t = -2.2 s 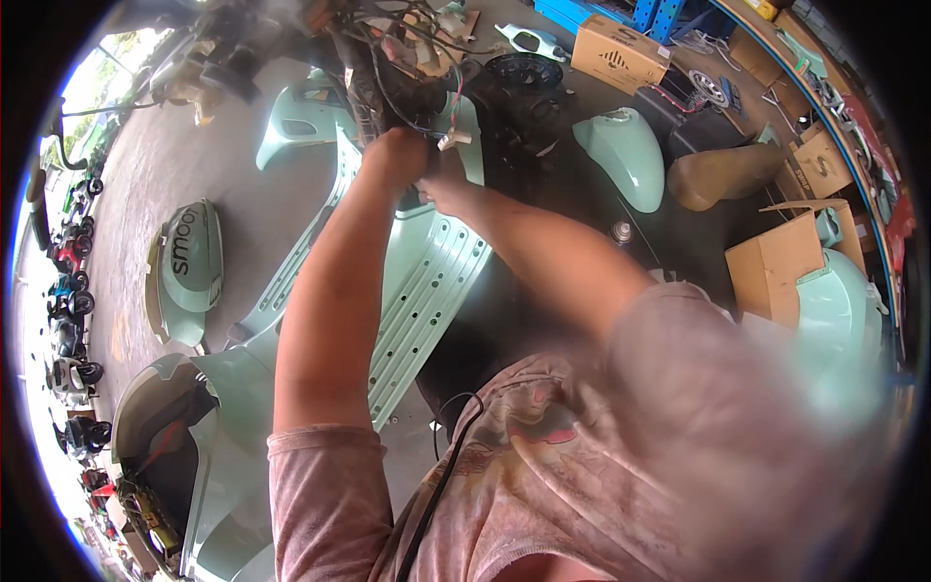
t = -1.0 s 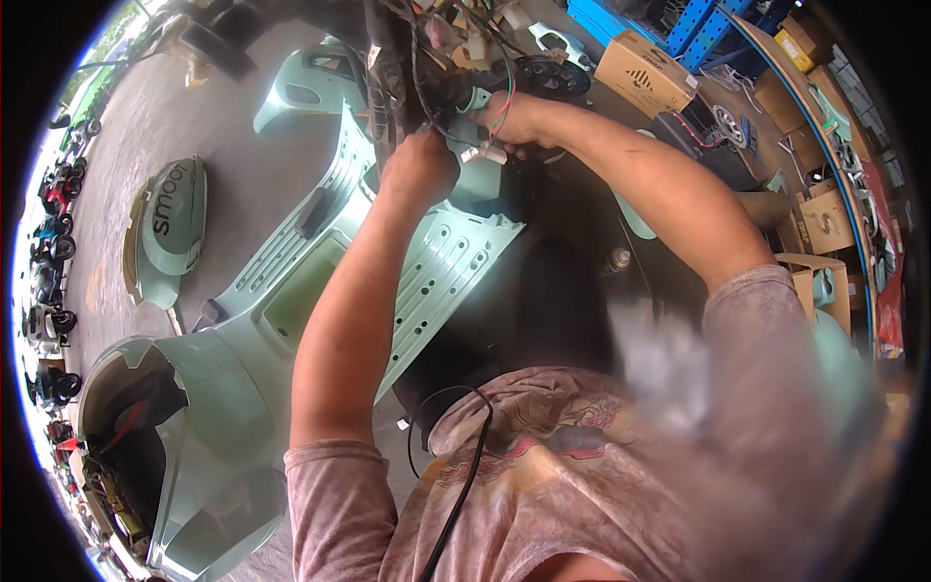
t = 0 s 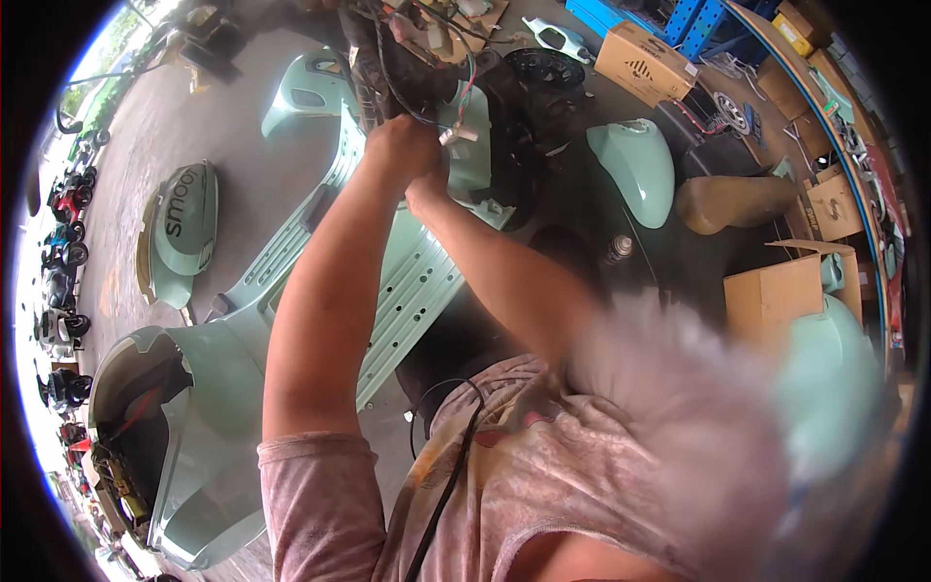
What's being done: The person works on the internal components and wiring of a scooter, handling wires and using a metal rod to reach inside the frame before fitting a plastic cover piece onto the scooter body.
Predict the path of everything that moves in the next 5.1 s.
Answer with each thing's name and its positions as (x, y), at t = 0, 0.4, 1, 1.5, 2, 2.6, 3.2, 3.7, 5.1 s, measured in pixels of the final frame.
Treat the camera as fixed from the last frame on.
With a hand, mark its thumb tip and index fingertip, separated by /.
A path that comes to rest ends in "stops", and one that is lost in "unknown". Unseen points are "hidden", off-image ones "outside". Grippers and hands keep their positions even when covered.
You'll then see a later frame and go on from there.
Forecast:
small mint-green plastic cover piece: (465, 145) (454, 152) (457, 160) (464, 146) (450, 150) (462, 161) (467, 156) (441, 128) (397, 166)
left hand: (427, 139)/(425, 140) (411, 153)/(413, 126) (419, 151)/(419, 147) (423, 152)/(422, 144) (411, 157)/(406, 132) (419, 160)/(418, 160) (427, 152)/(430, 153) (408, 151)/(402, 132) (394, 298)/(384, 282)
right hand: (396, 140)/(406, 131) (438, 120)/(451, 128) (436, 117)/(448, 139) (403, 158)/(407, 150) (433, 141)/(442, 139) (466, 124)/(465, 118) (452, 126)/(453, 136) (417, 155)/(412, 154) (601, 434)/(606, 427)

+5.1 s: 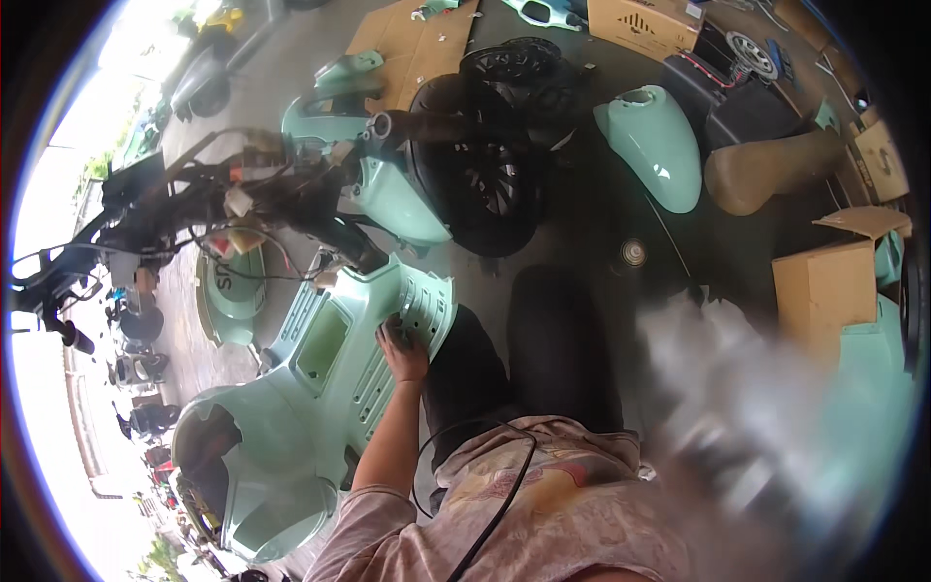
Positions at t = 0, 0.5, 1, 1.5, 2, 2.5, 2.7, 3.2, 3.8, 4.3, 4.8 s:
black metal T-handle socket wrench: hidden hidden (270, 444) (207, 241) (221, 235) (225, 251) (230, 243) (228, 246) (205, 258) (186, 260) (199, 221)
small mint-green plastic cover piece: (393, 201) (427, 176) (452, 149) (463, 150) (461, 153) (453, 157) (449, 160) (447, 163) (386, 219) stops
left hand: (409, 330)/(398, 316) (437, 247)/(386, 227) (441, 178)/(422, 159) (445, 177)/(426, 156) (446, 178)/(423, 155) (442, 180)/(426, 158) (440, 181)/(426, 159) (445, 180)/(430, 166) (203, 293)/(197, 283) (184, 254)/(181, 249) (173, 246)/(172, 234)
right hand: (638, 442)/(646, 434) (721, 406)/(722, 378) (275, 491)/(262, 460) (220, 273)/(227, 239) (231, 259)/(231, 224) (232, 275)/(239, 247) (237, 265)/(238, 233) (231, 261)/(232, 227) (218, 229)/(229, 199) (177, 286)/(157, 233) (181, 207)/(202, 161)

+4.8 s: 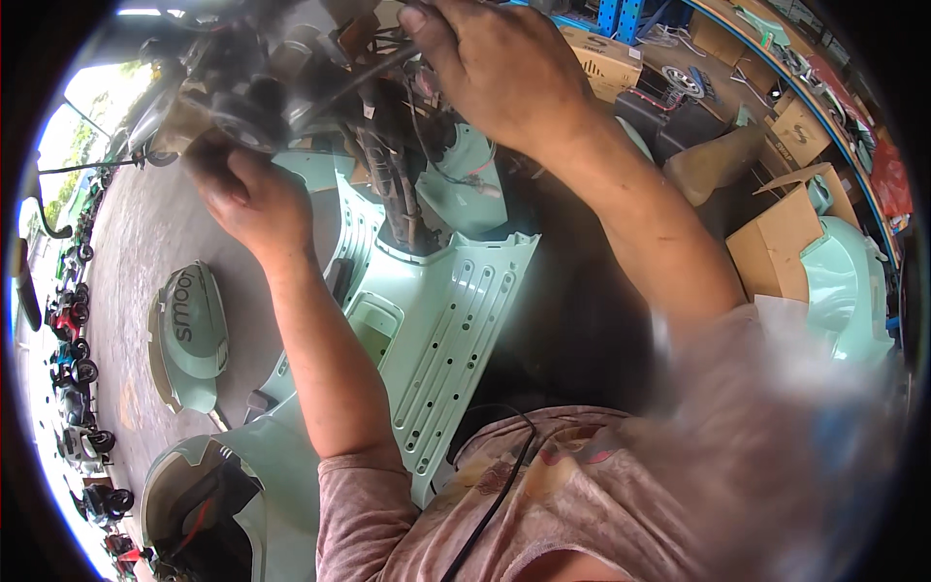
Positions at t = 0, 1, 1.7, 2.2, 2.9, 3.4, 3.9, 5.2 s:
black metal T-handle socket wrench: (342, 90) (332, 127) (267, 270) (280, 268) (402, 135) (459, 66) (329, 140) (275, 134)
small mint-green plastic cover piece: (464, 186) (464, 186) (463, 190) (464, 188) (461, 195) (461, 197) (456, 195) (474, 222)
left hand: (237, 146)/(236, 136) (269, 74)/(278, 62) (154, 230)/(180, 264) (180, 229)/(208, 259) (214, 192)/(237, 181) (224, 159)/(256, 132) (283, 135)/(272, 146) (280, 90)/(278, 73)
right hand: (411, 26)/(430, 14) (434, 143)/(438, 113) (489, 174)/(493, 164) (495, 170)/(495, 167) (452, 166)/(423, 144) (429, 154)/(423, 127) (447, 138)/(455, 121) (330, 254)/(336, 179)

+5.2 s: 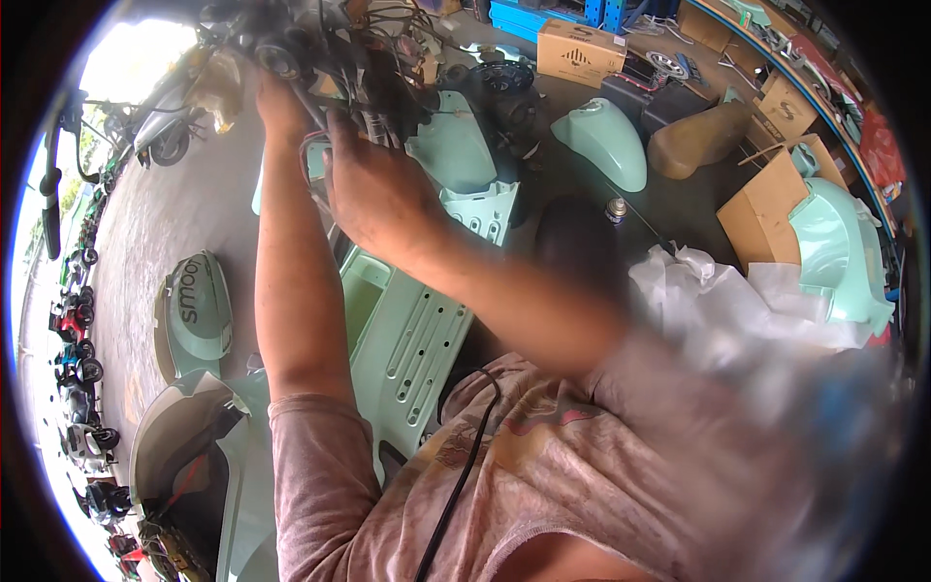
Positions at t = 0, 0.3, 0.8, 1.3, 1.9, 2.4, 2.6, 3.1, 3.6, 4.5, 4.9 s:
black metal T-handle socket wrench: (298, 90) (321, 123) (280, 202) (297, 200) (345, 168) hidden hidden hidden (303, 109) (304, 141) (276, 192)
left hand: (301, 63)/(299, 50) (280, 52)/(287, 46) (206, 142)/(214, 165) (213, 164)/(223, 186) (244, 162)/(262, 164) (250, 125)/(270, 111) (258, 91)/(268, 68) (287, 81)/(271, 70) (272, 64)/(272, 56) (254, 74)/(265, 72) (191, 136)/(195, 160)
right hand: (337, 171)/(346, 114) (463, 131)/(467, 89) (490, 152)/(487, 151) (490, 155)/(488, 152) (446, 181)/(431, 102) (406, 44)/(379, 47) (406, 34)/(386, 36) (378, 35)/(394, 51) (344, 144)/(339, 175) (437, 176)/(430, 179) (491, 148)/(492, 152)

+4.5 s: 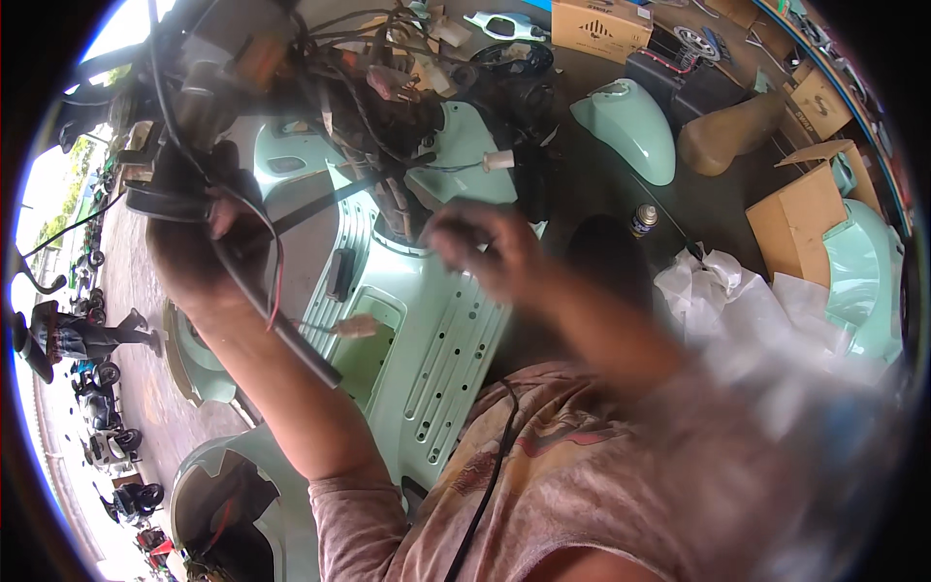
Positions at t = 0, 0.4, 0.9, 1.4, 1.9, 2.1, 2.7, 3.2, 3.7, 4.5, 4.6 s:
black metal T-handle socket wrench: (255, 240) (241, 302) (245, 289) (278, 245) (340, 163) (316, 156) (261, 142) (285, 171) (289, 180) (297, 220) (309, 225)
small mint-green plastic cover piece: (465, 160) (466, 163) (464, 164) (469, 162) (431, 242) (431, 242) (431, 242) (431, 242) (408, 220) (419, 208) (423, 210)
left hand: (165, 165)/(174, 163) (122, 263)/(135, 300) (135, 255)/(151, 285) (170, 226)/(190, 231) (200, 179)/(218, 168) (201, 124)/(206, 109) (222, 108)/(228, 98) (208, 103)/(215, 90) (180, 136)/(200, 105) (234, 296)/(250, 253) (259, 293)/(269, 253)
right hand: (438, 244)/(430, 241) (503, 160)/(504, 160) (503, 159)/(504, 162) (507, 155)/(510, 152) (413, 206)/(370, 120) (294, 78)/(356, 84) (288, 211)/(317, 207) (419, 163)/(422, 129) (410, 159)/(410, 138) (432, 137)/(417, 119) (431, 140)/(416, 123)

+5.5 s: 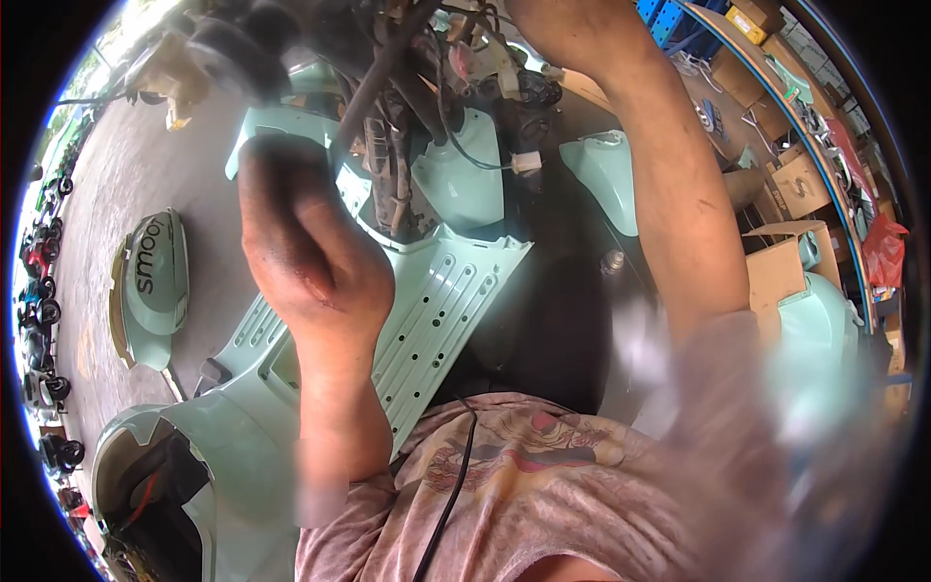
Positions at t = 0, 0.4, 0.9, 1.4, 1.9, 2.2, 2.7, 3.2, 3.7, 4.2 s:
black metal T-handle socket wrench: (381, 73) (313, 94) (331, 94) (315, 101) (211, 244) (226, 390) (221, 351) (291, 197) (320, 141) hidden
small mint-green plastic cover piece: (461, 175) (461, 175) (461, 175) (461, 175) (461, 175) (475, 176) (492, 158) (494, 136) (370, 230) (385, 233)
left hand: (294, 175)/(317, 170) (197, 175)/(214, 165) (245, 109)/(226, 112) (243, 52)/(247, 47) (131, 168)/(121, 192) (119, 291)/(125, 319) (104, 257)/(103, 285) (139, 183)/(147, 215) (159, 158)/(176, 174) (200, 92)/(203, 74)
right hand: outside outside/(430, 11) (446, 40)/(464, 48) (420, 148)/(439, 142) (512, 172)/(513, 157) (495, 182)/(494, 180) (494, 189)/(493, 181) (427, 221)/(415, 199) (444, 181)/(427, 162) (430, 132)/(432, 109)

